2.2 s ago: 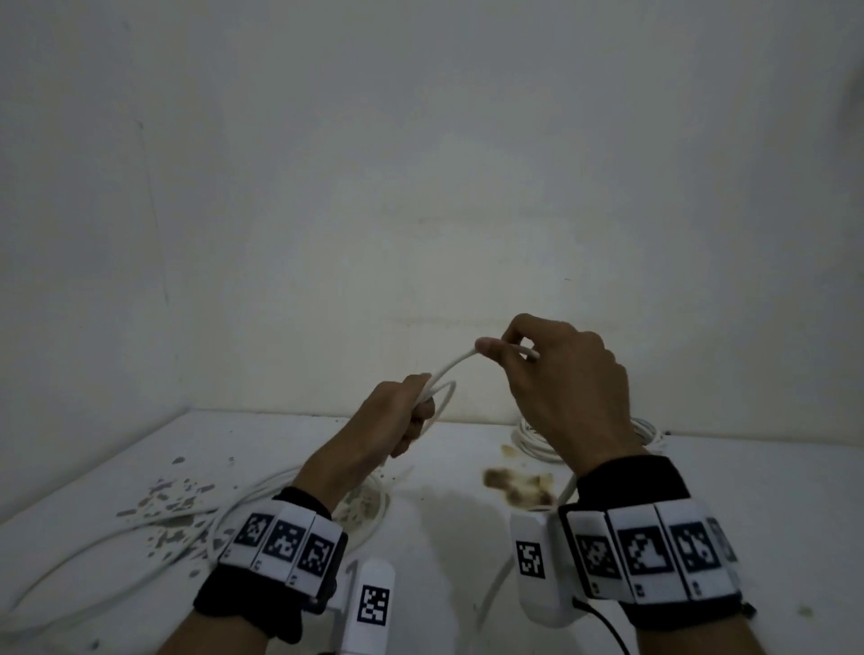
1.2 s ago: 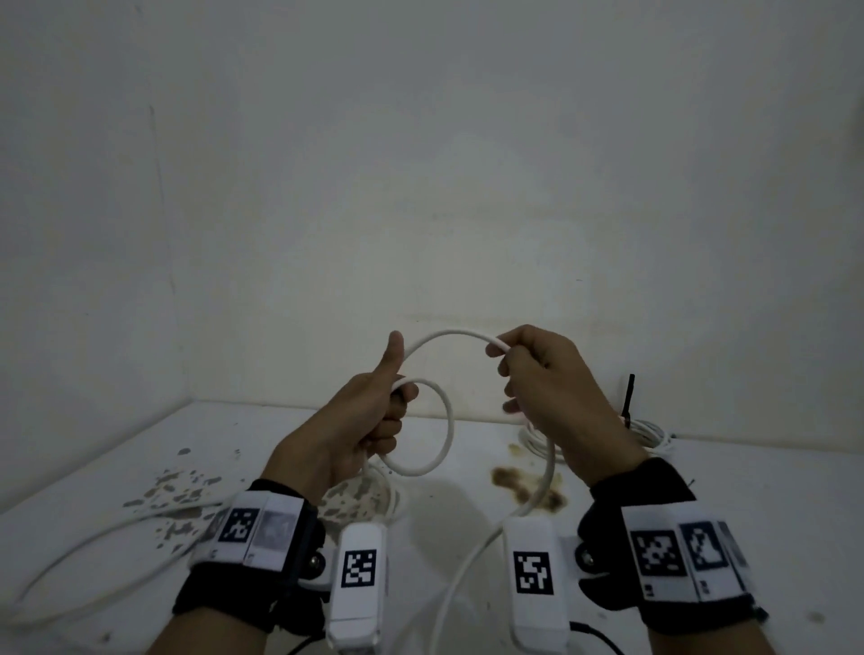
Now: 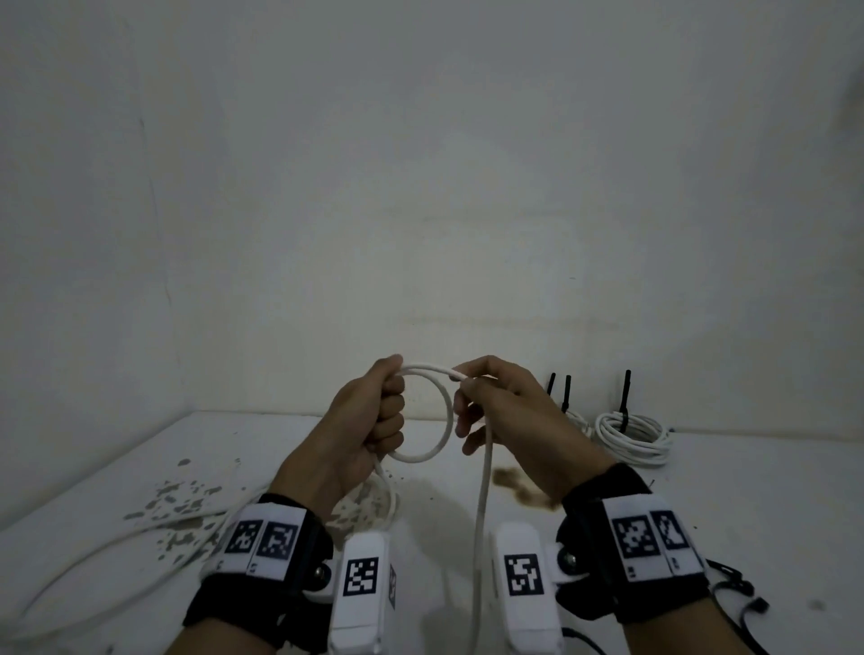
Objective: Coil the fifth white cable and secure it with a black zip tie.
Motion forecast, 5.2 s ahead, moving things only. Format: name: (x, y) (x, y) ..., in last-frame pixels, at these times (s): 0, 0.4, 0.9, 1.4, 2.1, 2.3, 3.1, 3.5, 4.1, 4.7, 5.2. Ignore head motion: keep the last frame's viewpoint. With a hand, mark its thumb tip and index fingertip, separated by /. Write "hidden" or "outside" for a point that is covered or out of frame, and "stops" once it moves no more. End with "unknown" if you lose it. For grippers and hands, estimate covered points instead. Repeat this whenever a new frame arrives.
short white cable: (440, 394) (434, 410) (460, 407) (447, 424) (388, 411) (377, 375) (360, 370) (322, 371) (354, 396) (364, 382) (426, 417)
left hand: (402, 358)/(387, 392) (412, 357)/(378, 388) (442, 361)/(412, 391) (406, 373)/(379, 405) (347, 357)/(323, 389) (325, 332)/(305, 367) (273, 351)/(252, 384) (251, 372)/(237, 398) (297, 353)/(304, 370) (354, 342)/(362, 368) (421, 354)/(421, 396)
right hand: (465, 380)/(448, 383) (432, 425)/(439, 407) (482, 382)/(485, 383) (495, 413)/(506, 410) (493, 375)/(506, 395) (510, 314)/(534, 366) (502, 309)/(515, 357) (485, 335)/(474, 380) (369, 456)/(390, 467) (354, 408)/(368, 431) (432, 350)/(456, 381)

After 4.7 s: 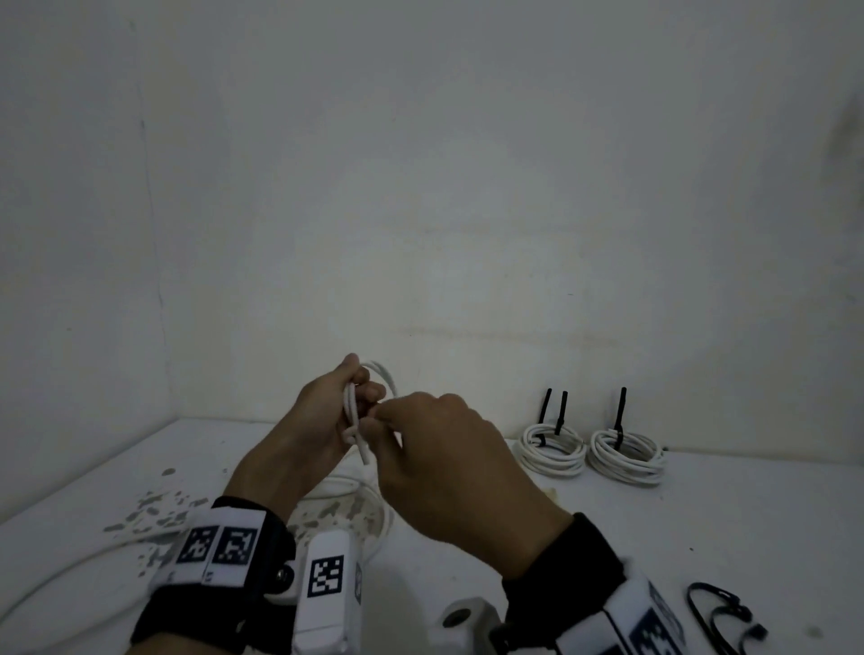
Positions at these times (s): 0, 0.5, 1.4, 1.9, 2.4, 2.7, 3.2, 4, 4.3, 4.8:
short white cable: (365, 394) (427, 432) (407, 395) (426, 408) (438, 415) (421, 407) (378, 412) (379, 420) (378, 413) (394, 423)
left hand: (354, 353)/(362, 380) (422, 367)/(422, 410) (362, 346)/(345, 388) (374, 355)/(360, 398) (404, 359)/(389, 398) (380, 348)/(365, 388) (326, 364)/(309, 399) (333, 379)/(310, 408) (315, 377)/(314, 398) (362, 378)/(357, 388)
right hand: (356, 422)/(369, 446) (435, 364)/(458, 396) (500, 408)/(515, 442) (465, 369)/(457, 383) (465, 422)/(458, 382) (433, 421)/(459, 427) (491, 401)/(513, 407) (491, 411)/(460, 431) (433, 438)/(453, 448) (402, 469)/(403, 470)

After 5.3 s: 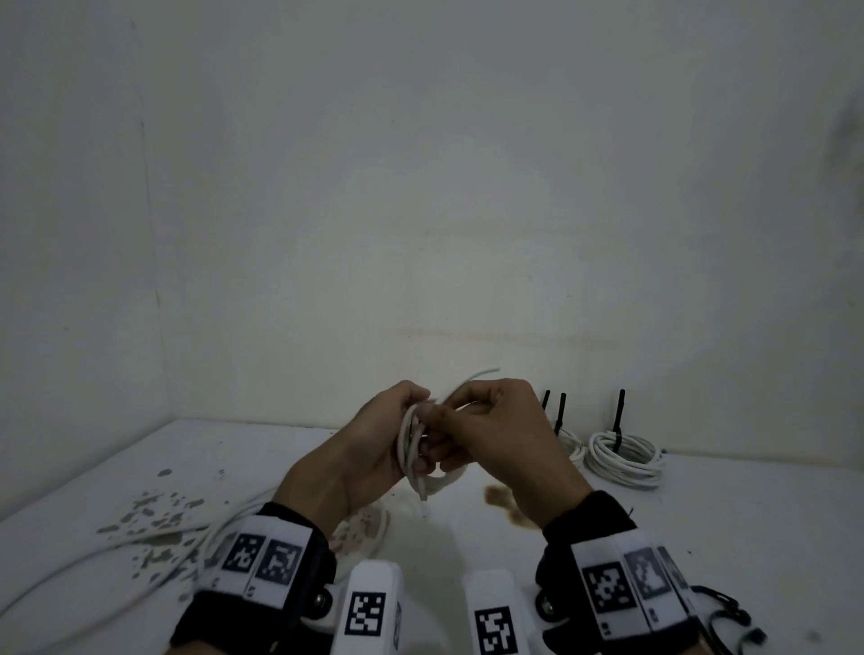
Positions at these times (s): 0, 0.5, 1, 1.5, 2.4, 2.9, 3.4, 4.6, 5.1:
short white cable: (424, 446) (440, 446) (430, 457) (435, 454) (425, 442) (409, 449) (413, 450) (457, 450) (471, 434)
left hand: (427, 396)/(434, 424) (434, 380)/(425, 415) (438, 367)/(417, 422) (450, 379)/(454, 409) (444, 406)/(441, 399) (410, 383)/(417, 405) (423, 384)/(424, 396) (440, 383)/(426, 428) (452, 370)/(447, 410)
right hand: (421, 410)/(432, 425) (446, 394)/(470, 390) (450, 444)/(445, 412) (467, 440)/(443, 431) (459, 423)/(454, 417) (430, 437)/(441, 399) (444, 430)/(450, 429) (465, 391)/(467, 405) (485, 366)/(500, 391)

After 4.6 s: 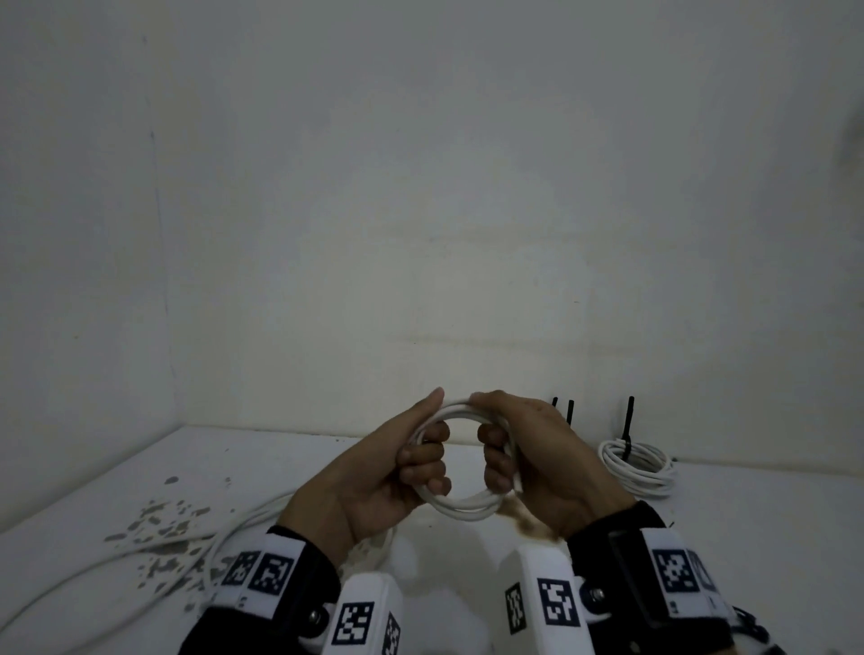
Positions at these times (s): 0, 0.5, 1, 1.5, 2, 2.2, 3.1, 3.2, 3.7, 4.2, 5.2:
short white cable: (464, 459) (478, 444) (444, 429) (454, 443) (482, 503) (478, 510) (603, 577) (636, 585) (718, 610) (699, 583) (571, 556)
black zip tie: hidden hidden hidden hidden hidden hidden outside outside outside outside (592, 491)
left hand: (446, 391)/(432, 437) (459, 379)/(454, 419) (418, 356)/(422, 392) (428, 371)/(433, 410) (452, 443)/(477, 471) (461, 431)/(472, 475) (602, 492)/(591, 540) (637, 499)/(626, 547) (701, 522)/(697, 569) (684, 499)/(679, 543) (574, 465)/(596, 512)
right hand: (471, 399)/(474, 414) (492, 374)/(508, 399) (460, 397)/(475, 432) (466, 398)/(473, 441) (462, 418)/(466, 458) (454, 422)/(465, 451) (738, 630)/outside outside outside (808, 609)/(814, 626) (582, 521)/(581, 513)

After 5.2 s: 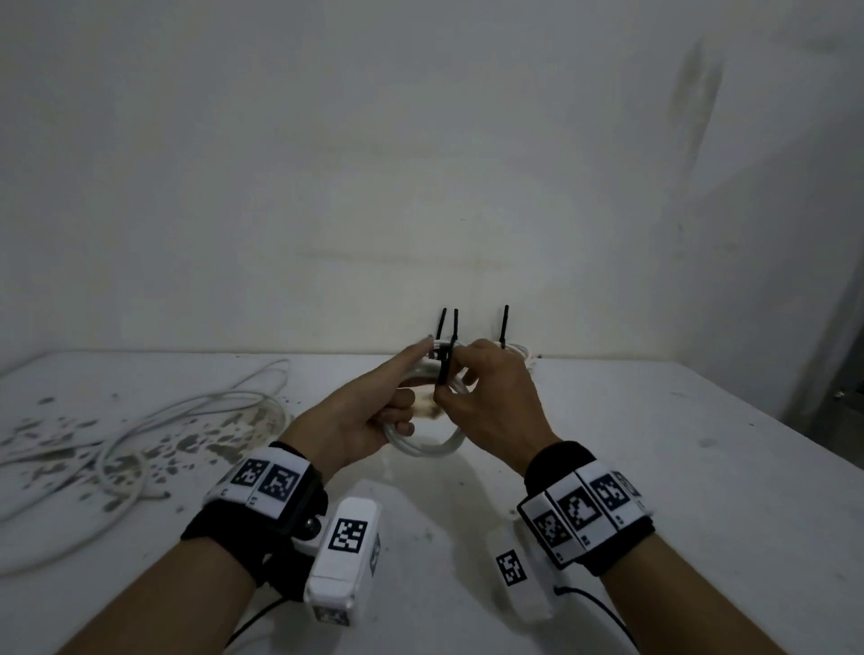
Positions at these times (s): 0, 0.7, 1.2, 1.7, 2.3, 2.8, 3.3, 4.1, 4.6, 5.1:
short white cable: (427, 413) (324, 381) (329, 374) (320, 380) (310, 386) (308, 376) (304, 355) (296, 344) (287, 336) (295, 348)
black zip tie: (445, 365) (317, 336) (347, 313) (343, 317) (335, 331) (334, 351) (339, 319) (330, 308) (326, 301) (321, 362)
left hand: (434, 346)/(447, 379) (326, 322)/(318, 338) (342, 321)/(349, 317) (332, 323)/(337, 316) (327, 331)/(334, 321) (337, 327)/(345, 327) (299, 301)/(301, 306) (303, 309)/(309, 310) (274, 281)/(285, 290) (310, 304)/(318, 307)
right hand: (438, 388)/(437, 382) (314, 361)/(325, 360) (357, 308)/(352, 300) (357, 312)/(353, 283) (352, 323)/(342, 297) (342, 319)/(338, 328) (372, 307)/(371, 315) (371, 291)/(366, 301) (375, 294)/(368, 303) (330, 321)/(329, 358)

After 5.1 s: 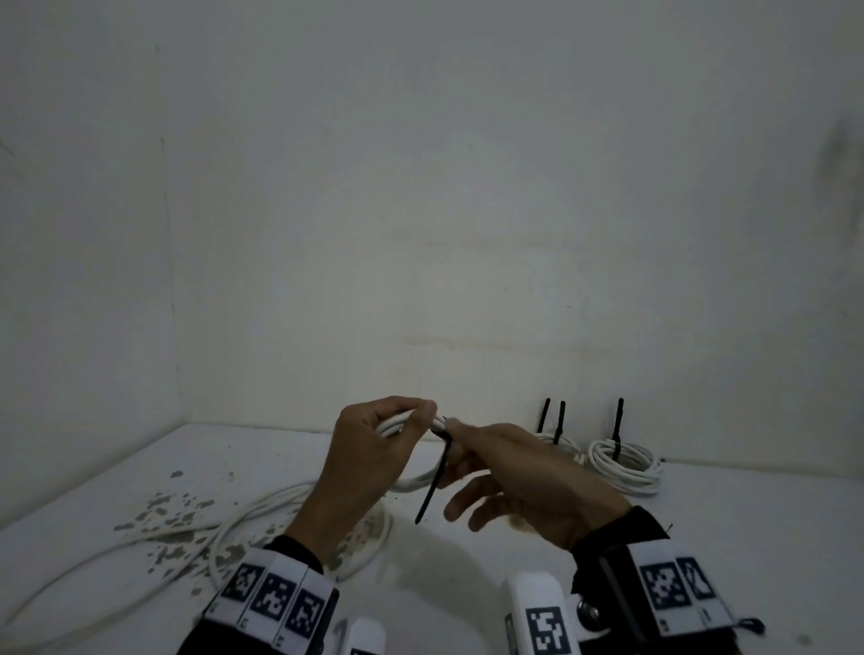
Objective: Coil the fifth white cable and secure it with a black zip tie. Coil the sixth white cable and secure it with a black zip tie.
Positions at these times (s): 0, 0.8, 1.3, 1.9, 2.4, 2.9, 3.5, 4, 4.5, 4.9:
short white cable: (410, 451) (429, 454) (419, 462) (450, 476) (478, 466) (481, 457) stops
black zip tie: (437, 470) (458, 426) (460, 456) (456, 442) (482, 442) (487, 432) (487, 432) (487, 432) (487, 432) hidden
long white cable: (213, 546) (213, 546) (213, 546) (213, 546) (213, 546) (213, 546) (213, 546) (213, 546) (164, 554) (212, 474)
left hand: (428, 405)/(436, 408) (415, 396)/(449, 410) (394, 399)/(422, 408) (415, 459)/(430, 465) (446, 467)/(452, 467) (450, 452)/(454, 454) (313, 509)/(315, 517) (159, 584)/(150, 584) (238, 504)/(205, 562) (266, 472)/(226, 469)
right hand: (448, 425)/(445, 466) (463, 436)/(460, 439) (488, 399)/(455, 450) (473, 497)/(475, 503) (489, 472)/(491, 487) (511, 475)/(502, 475) (354, 549)/(359, 545) (212, 591)/(232, 556) (238, 420)/(260, 439) (323, 287)/(310, 312)

